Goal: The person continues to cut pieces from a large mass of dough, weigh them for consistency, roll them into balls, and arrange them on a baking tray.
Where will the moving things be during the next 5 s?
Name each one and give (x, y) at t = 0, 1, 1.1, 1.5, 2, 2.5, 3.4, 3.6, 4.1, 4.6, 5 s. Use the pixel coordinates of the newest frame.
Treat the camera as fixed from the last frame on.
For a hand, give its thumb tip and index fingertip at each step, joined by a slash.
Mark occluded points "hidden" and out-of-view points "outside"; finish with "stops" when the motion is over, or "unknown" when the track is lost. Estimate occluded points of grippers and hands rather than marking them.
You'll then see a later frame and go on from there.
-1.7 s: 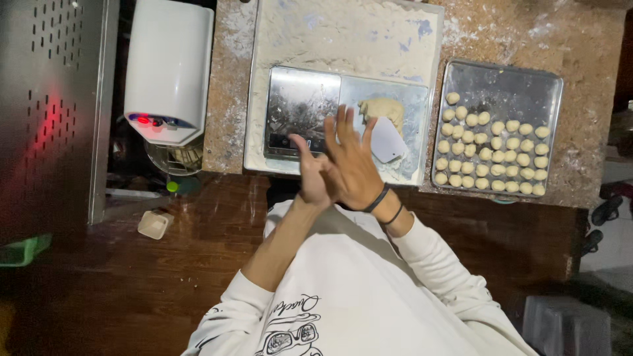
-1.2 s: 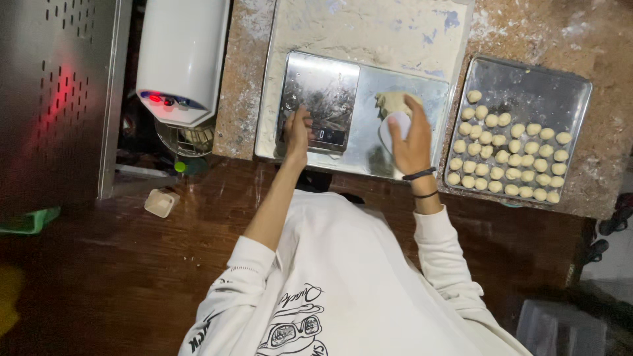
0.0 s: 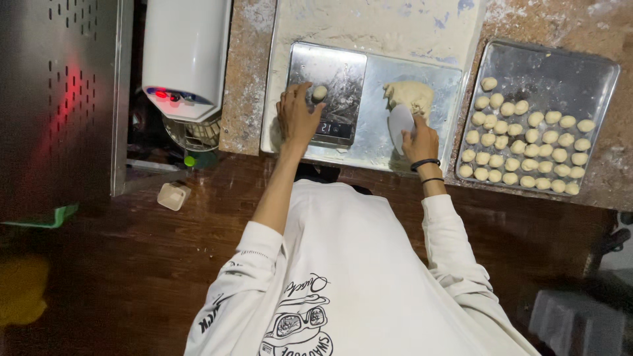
white plastic dough scraper: (400, 127) (412, 129) (408, 127) (401, 127) (398, 124) (404, 127) (419, 117) (414, 126) (412, 126) (409, 125) (407, 125)
small dough ball: (319, 93) (368, 119) (372, 121) (388, 130) (362, 110) (332, 88) (321, 91) (322, 93) (403, 119) (448, 106) (482, 95)
left hand: (322, 111)/(310, 92) (388, 138)/(390, 131) (386, 138)/(389, 130) (388, 138)/(388, 133) (385, 143)/(390, 131) (343, 105)/(334, 92) (321, 95)/(312, 83) (326, 107)/(318, 90) (405, 136)/(399, 117) (395, 95)/(418, 89) (370, 86)/(416, 76)
right hand: (405, 137)/(412, 129) (419, 137)/(425, 128) (414, 136)/(421, 126) (408, 137)/(411, 132) (401, 136)/(405, 133) (408, 135)/(413, 129) (430, 123)/(432, 126) (420, 131)/(428, 129) (399, 122)/(402, 105) (421, 127)/(436, 85) (404, 146)/(417, 96)

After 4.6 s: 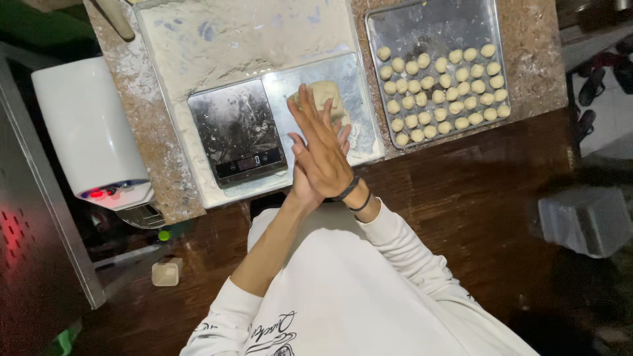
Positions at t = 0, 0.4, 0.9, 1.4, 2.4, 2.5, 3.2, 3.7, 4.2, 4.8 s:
white plastic dough scraper: (321, 133) (316, 135) (316, 135) (316, 135) (319, 113) (316, 116) (310, 121) (315, 130) (325, 136) (339, 139)
small dough ball: (341, 104) (368, 80) (401, 52) (394, 46) stops
small dough piece: hidden hidden hidden hidden hidden hidden hidden (320, 139) (310, 141) (225, 129)
left hand: (275, 125)/(302, 105) (248, 128)/(291, 95) (230, 118)/(271, 99) (214, 145)/(246, 130) (255, 152)/(265, 145) (258, 152)/(268, 145) (297, 158)/(301, 155) (327, 152)/(316, 146) (325, 142)/(316, 138) (238, 137)/(215, 129)
right hand: (293, 156)/(287, 113) (284, 181)/(272, 132) (391, 64)/(397, 50) (394, 55)/(395, 39) (335, 137)/(333, 119) (332, 127)/(332, 118) (330, 128)/(322, 125) (334, 139)/(329, 130) (336, 138)/(339, 130) (348, 138)/(352, 136)

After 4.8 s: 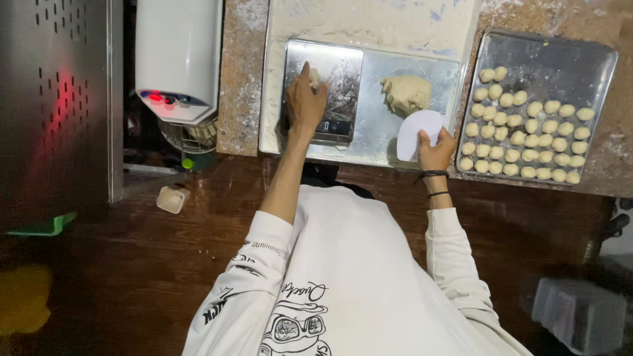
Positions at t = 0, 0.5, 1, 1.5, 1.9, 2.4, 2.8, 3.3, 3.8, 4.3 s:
white plastic dough scraper: (418, 133) (451, 123) (429, 115) (423, 113) (422, 114) (429, 113) (417, 115) (463, 129) (464, 141) (463, 138)
left hand: (330, 91)/(310, 75) (304, 78)/(301, 82) (314, 90)/(314, 90) (329, 100)/(323, 100) (353, 111)/(349, 109) (401, 138)/(395, 130) (399, 151)/(394, 141) (419, 132)/(424, 128) (421, 136)/(416, 130) (427, 125)/(426, 128)
right hand: (424, 137)/(429, 135) (455, 127)/(460, 129) (442, 128)/(446, 131) (433, 119)/(430, 121) (435, 125)/(430, 121) (440, 129)/(441, 123) (433, 128)/(428, 123) (465, 136)/(472, 131) (466, 149)/(472, 147) (463, 144)/(469, 147)

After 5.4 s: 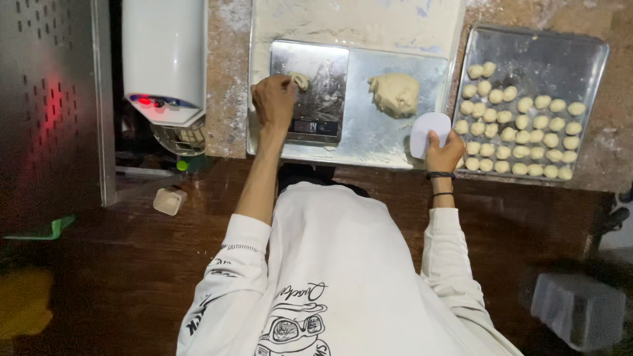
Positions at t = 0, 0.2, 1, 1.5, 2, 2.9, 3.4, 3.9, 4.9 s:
white plastic dough scraper: (429, 133) (430, 130) (436, 136) (438, 137) (401, 115) (384, 100) (388, 134) (403, 138) (413, 131)
left hand: (295, 89)/(292, 84) (301, 88)/(297, 86) (292, 68)/(290, 73) (303, 73)/(300, 72) (305, 74)/(304, 71) (335, 113)/(333, 110) (371, 135)/(367, 131) (286, 90)/(289, 76) (276, 73)/(281, 73)
right hand: (435, 138)/(441, 140) (435, 136)/(441, 141) (441, 139)/(446, 143) (442, 140)/(447, 148) (412, 130)/(411, 125) (394, 123)/(390, 116) (394, 139)/(399, 139) (407, 142)/(413, 141) (415, 135)/(422, 141)

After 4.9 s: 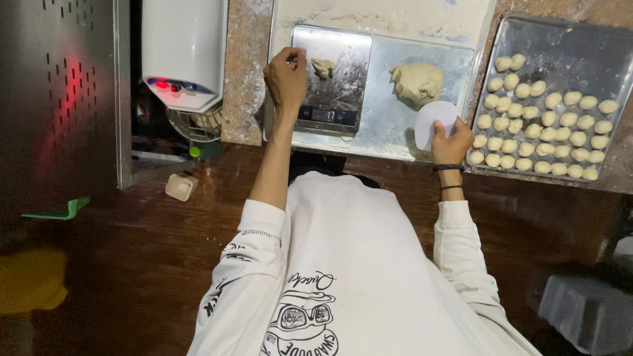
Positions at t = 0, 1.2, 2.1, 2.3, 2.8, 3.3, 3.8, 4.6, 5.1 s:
white plastic dough scraper: (435, 124) (415, 104) (431, 108) (425, 113) (419, 118) (410, 118) (423, 118) (415, 122) (423, 120)
small dough piece: (322, 68) (322, 68) (322, 68) (322, 68) (322, 68) (322, 68) (322, 68) (325, 62) (347, 76)
left hand: (300, 58)/(304, 59) (301, 62)/(303, 58) (334, 87)/(336, 84) (351, 95)/(348, 92) (399, 119)/(396, 113) (319, 69)/(322, 54) (308, 61)/(315, 52) (328, 75)/(323, 68) (348, 83)/(339, 70)
right hand: (438, 128)/(444, 134) (429, 129)/(429, 118) (445, 128)/(446, 123) (432, 135)/(436, 125) (424, 121)/(429, 123) (416, 120)/(426, 114) (429, 121)/(437, 116) (418, 125)/(430, 118) (379, 105)/(393, 72)

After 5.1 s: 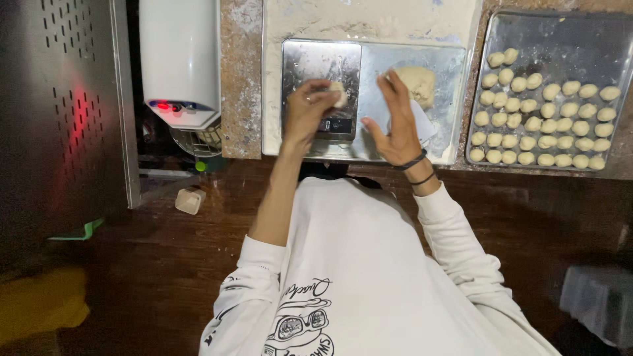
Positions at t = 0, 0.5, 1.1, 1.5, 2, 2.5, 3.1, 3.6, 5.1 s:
white plastic dough scraper: (421, 124) (421, 124) (421, 124) (421, 124) (421, 124) (421, 124) (421, 124) hidden (406, 130)
small dough piece: (337, 94) (396, 92) hidden hidden hidden hidden hidden (345, 120) (310, 93)
left hand: (340, 100)/(331, 88) (359, 108)/(371, 96) (359, 111)/(400, 90) (308, 96)/(366, 73) (301, 99)/(362, 73) (307, 107)/(364, 84) (296, 104)/(365, 76) (309, 100)/(356, 84) (301, 96)/(298, 91)
right hand: (371, 119)/(382, 87) (392, 103)/(390, 82) (376, 120)/(375, 69) (313, 171)/(321, 113) (330, 144)/(345, 87) (299, 168)/(305, 104) (316, 133)/(328, 68) (403, 95)/(371, 31) (403, 143)/(441, 120)

